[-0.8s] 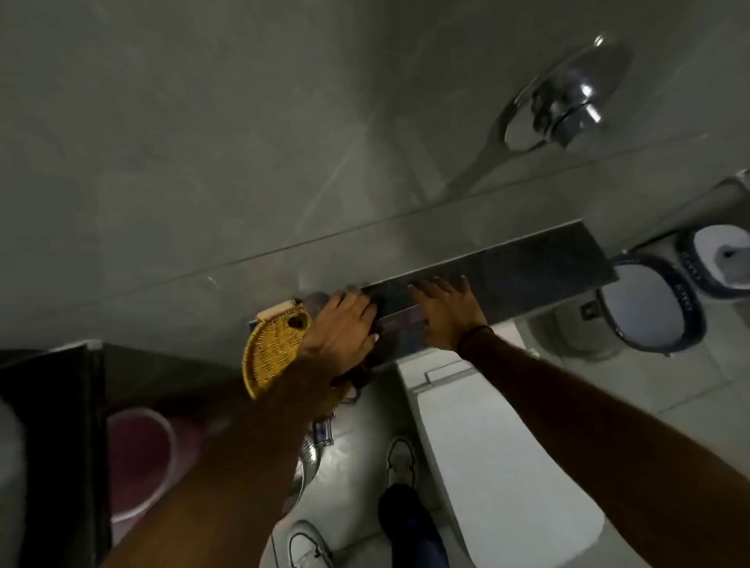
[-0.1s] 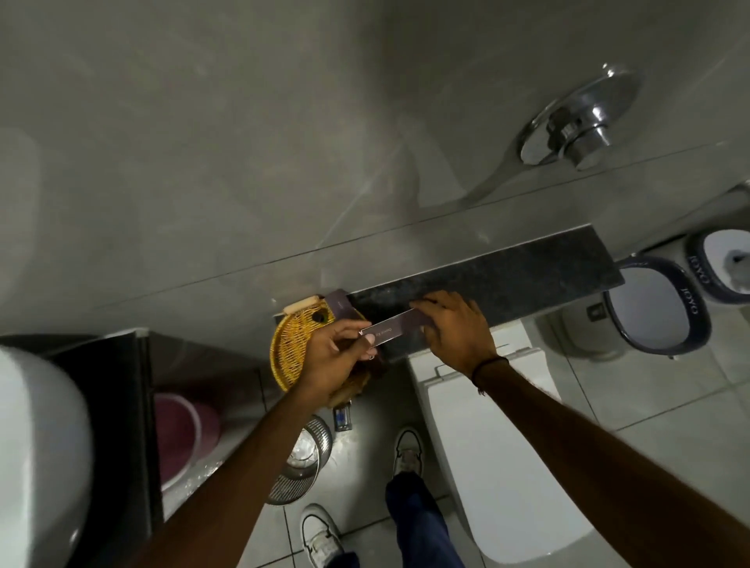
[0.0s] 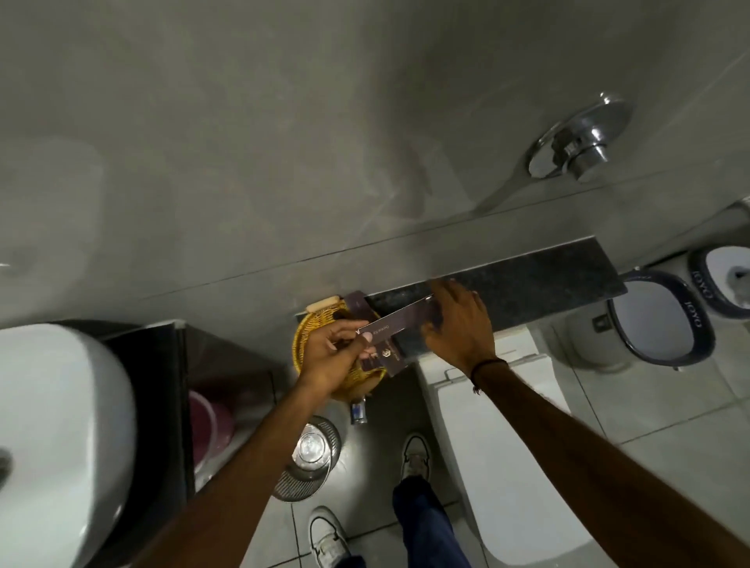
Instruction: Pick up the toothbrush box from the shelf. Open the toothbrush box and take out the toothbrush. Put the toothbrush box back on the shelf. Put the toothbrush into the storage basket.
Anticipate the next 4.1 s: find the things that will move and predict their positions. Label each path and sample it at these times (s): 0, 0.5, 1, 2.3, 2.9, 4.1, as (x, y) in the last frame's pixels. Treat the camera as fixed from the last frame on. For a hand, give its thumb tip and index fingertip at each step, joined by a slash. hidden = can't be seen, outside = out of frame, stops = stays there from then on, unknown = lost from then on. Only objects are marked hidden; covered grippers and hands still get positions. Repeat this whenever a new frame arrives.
long brown toothbrush box: (397, 321) (339, 304) (305, 264) (323, 432) (318, 459) (318, 459)
white toothbrush: hidden hidden hidden (201, 399) (326, 336) (329, 353)
small blue and white toothpaste tube: hidden hidden (204, 432) (182, 454) (302, 363) (314, 352)
left hand: (369, 339)/(370, 325) (240, 408)/(250, 380) (176, 399)/(215, 392) (147, 431)/(183, 446) (296, 336)/(296, 364) (317, 355)/(304, 360)
right hand: (425, 325)/(431, 283) (310, 334)/(356, 291) (107, 418)/(148, 289) (254, 514)/(275, 484) (332, 304)/(335, 318) (343, 355)/(352, 348)

